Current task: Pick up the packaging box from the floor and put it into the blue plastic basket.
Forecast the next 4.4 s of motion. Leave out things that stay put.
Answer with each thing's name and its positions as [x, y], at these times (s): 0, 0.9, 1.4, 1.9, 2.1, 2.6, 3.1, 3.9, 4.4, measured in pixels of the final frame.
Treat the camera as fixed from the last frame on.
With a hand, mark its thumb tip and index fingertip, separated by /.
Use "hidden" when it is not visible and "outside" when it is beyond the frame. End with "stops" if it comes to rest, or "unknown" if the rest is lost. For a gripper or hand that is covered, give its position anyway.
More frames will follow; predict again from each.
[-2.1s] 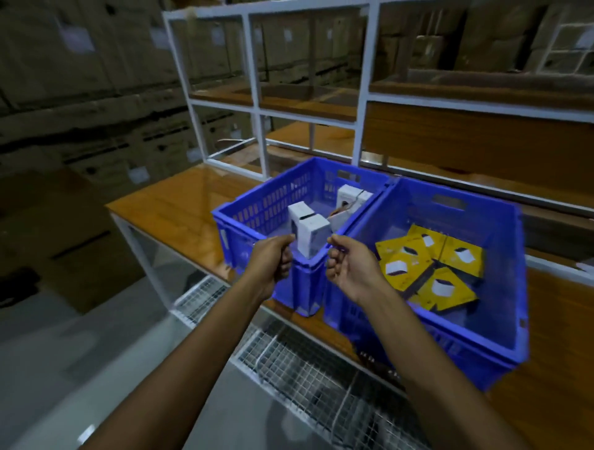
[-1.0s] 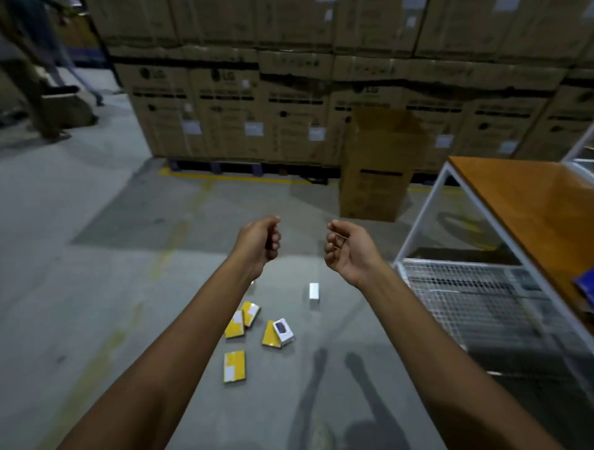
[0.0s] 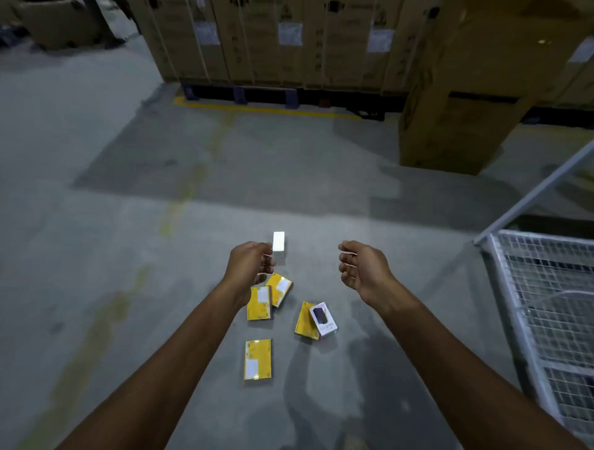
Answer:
white and brown power bank box: [323, 318] [308, 318] [285, 316] [269, 335] [264, 341] [278, 323] [291, 305] [369, 230] outside
flat yellow and grey box: [305, 321] [305, 321] [280, 334] [260, 353] [255, 358] [265, 340] [275, 316] [334, 237] [587, 57]
flat yellow and grey box: [258, 359] [258, 359] [258, 359] [258, 359] [257, 375] [261, 356] [264, 321] [306, 240] [452, 84]
left hand: [270, 252]/[273, 250] [296, 319]/[298, 319] [273, 303]/[270, 319] [244, 318]/[253, 338] [250, 330]/[258, 346] [264, 323]/[265, 326] [273, 305]/[271, 307] [331, 227]/[326, 227] outside/[488, 69]
right hand: [341, 248]/[338, 250] [305, 323]/[308, 321] [284, 315]/[287, 323] [269, 336]/[270, 342] [262, 345]/[262, 348] [278, 322]/[272, 325] [294, 306]/[285, 306] [385, 230]/[360, 234] outside

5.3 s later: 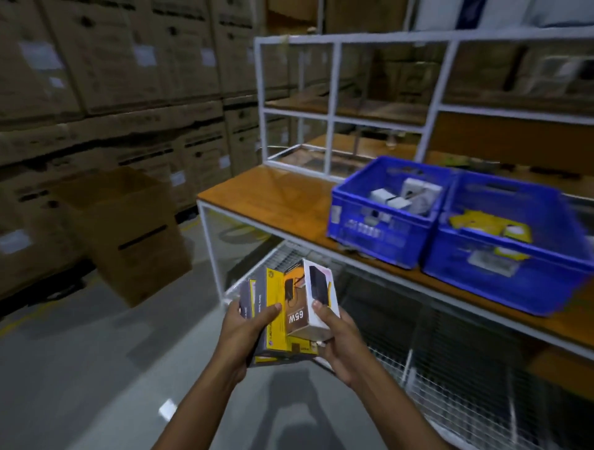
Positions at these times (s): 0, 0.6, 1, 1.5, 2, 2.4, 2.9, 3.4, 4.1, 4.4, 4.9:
white and brown power bank box: [310, 300] [495, 248] [527, 209] [526, 183] [465, 175] [412, 211] [412, 211] hidden hidden hidden hidden
flat yellow and grey box: [278, 315] [455, 251] [489, 212] [495, 199] [495, 199] [495, 199] [495, 199] [495, 199] hidden hidden hidden
flat yellow and grey box: [252, 317] [422, 249] [462, 204] [474, 224] [474, 224] [474, 224] [474, 224] [474, 224] hidden hidden hidden
left hand: [279, 310]/[265, 298] [468, 245]/[447, 234] [500, 198]/[481, 188] [489, 168]/[474, 173] [437, 160]/[439, 168] [401, 164]/[404, 171] [404, 166]/[406, 173] [348, 203]/[348, 201] outside outside outside
right hand: [310, 309]/[305, 302] [510, 250]/[494, 247] [539, 205]/[529, 209] [523, 177]/[528, 184] [469, 169]/[469, 175] [434, 172]/[430, 177] [432, 174]/[425, 177] [374, 199]/[374, 200] [88, 419]/[80, 434] outside outside

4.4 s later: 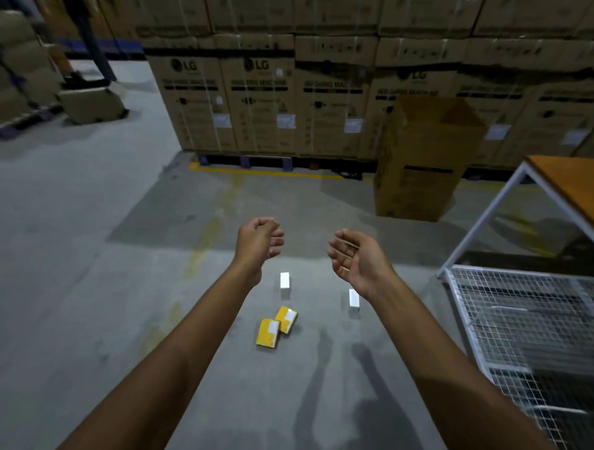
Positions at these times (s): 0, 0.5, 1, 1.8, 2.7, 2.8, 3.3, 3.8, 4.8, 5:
flat yellow and grey box: [268, 333] [268, 333] [268, 333] [277, 314] [277, 313] [277, 313] [270, 310] [281, 303] [302, 255] [305, 241]
flat yellow and grey box: [286, 319] [286, 319] [286, 319] [287, 312] [284, 312] [284, 312] [284, 312] [283, 319] [310, 214] [323, 196]
white power bank box: [285, 282] [285, 282] [285, 282] [285, 282] [287, 285] [289, 288] [298, 307] [293, 307] [331, 256] [345, 245]
left hand: [275, 224]/[277, 224] [268, 248]/[268, 249] [269, 310]/[265, 309] [286, 316]/[273, 305] [290, 320]/[272, 301] [290, 320]/[271, 301] [271, 303]/[268, 311] [280, 305]/[283, 310] [300, 245]/[306, 236] [307, 221]/[312, 216]
right hand: [341, 235]/[335, 237] [312, 249]/[312, 248] [293, 301]/[292, 301] [290, 316]/[296, 306] [286, 294]/[290, 289] [288, 296]/[294, 292] [303, 312]/[299, 314] [290, 307]/[288, 311] [310, 245]/[312, 250] [316, 234]/[321, 232]

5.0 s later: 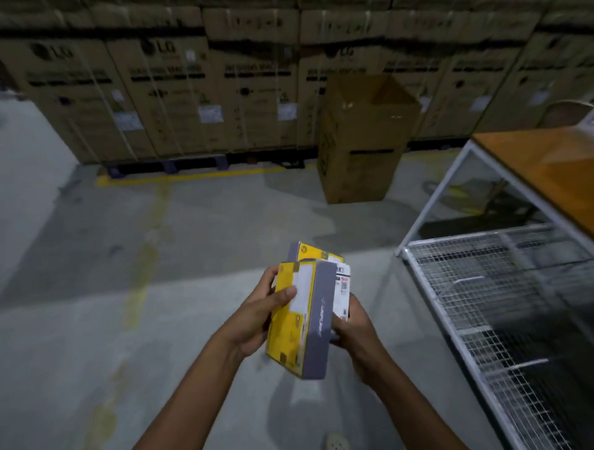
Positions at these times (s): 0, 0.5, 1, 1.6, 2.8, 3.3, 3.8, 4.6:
flat yellow and grey box: [302, 317] [365, 308] [526, 353] outside outside outside outside outside
flat yellow and grey box: [316, 253] [357, 264] [581, 390] hidden outside outside outside hidden
white power bank box: [342, 291] [411, 305] [593, 382] outside outside outside hidden hidden
left hand: [302, 295]/[299, 271] [364, 272]/[372, 287] [540, 329]/[557, 370] outside outside outside outside outside
right hand: [316, 307]/[316, 293] [387, 312]/[408, 306] outside outside outside outside unknown

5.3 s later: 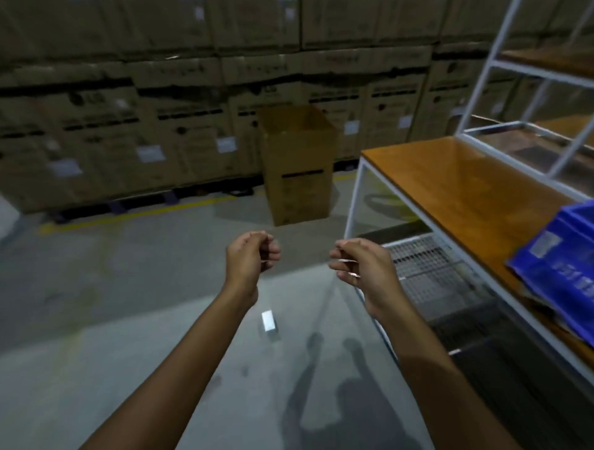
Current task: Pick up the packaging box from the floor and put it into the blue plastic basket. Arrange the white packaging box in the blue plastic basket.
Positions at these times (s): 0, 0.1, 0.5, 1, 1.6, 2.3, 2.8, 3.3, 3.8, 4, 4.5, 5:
white power bank box: [269, 322] [269, 322] [269, 322] [269, 322] [269, 322] [273, 294] [286, 227] [353, 254] outside outside outside outside
left hand: [262, 238]/[271, 240] [237, 243]/[245, 245] [228, 242]/[228, 244] [240, 260]/[240, 263] [258, 313]/[262, 317] [268, 289]/[270, 290] [270, 206]/[274, 214] [353, 218]/[349, 217] outside outside outside outside
right hand: [341, 244]/[335, 246] [311, 245]/[304, 247] [274, 237]/[269, 239] [269, 264]/[266, 262] [273, 316]/[272, 321] [267, 295]/[275, 298] [274, 242]/[294, 217] [339, 266]/[365, 235] outside outside outside outside

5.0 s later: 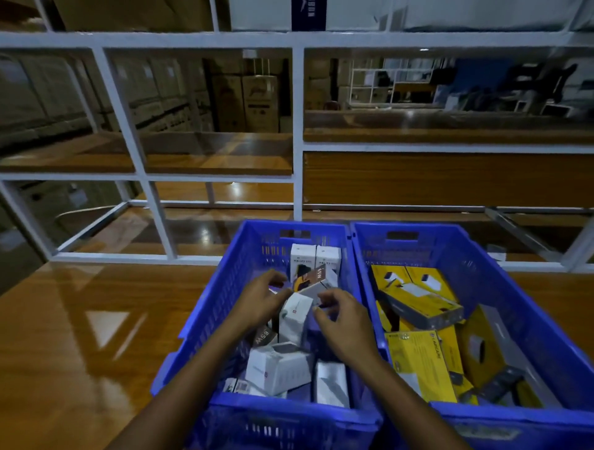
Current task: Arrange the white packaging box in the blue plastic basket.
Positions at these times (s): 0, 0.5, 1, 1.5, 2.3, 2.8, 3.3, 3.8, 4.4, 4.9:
white Halley 20K box: [312, 282] [305, 283] [317, 279] [326, 285] [321, 246] [304, 250] [312, 251] [317, 251] [281, 255] [280, 256]
left hand: [290, 288]/[287, 283] [298, 270]/[293, 257] [313, 284]/[304, 278] [318, 290]/[313, 285] [293, 234]/[299, 232] [296, 234]/[297, 229] [294, 229]/[299, 221] [291, 227]/[298, 227] [274, 240]/[276, 232] [274, 241]/[272, 240]
right hand: [314, 308]/[317, 298] [314, 270]/[321, 251] [318, 265]/[324, 245] [323, 267]/[325, 249] [319, 238]/[311, 240] [274, 269]/[309, 230] [292, 251]/[312, 229] [308, 250]/[317, 234] [287, 253]/[287, 242] [288, 256]/[288, 242]

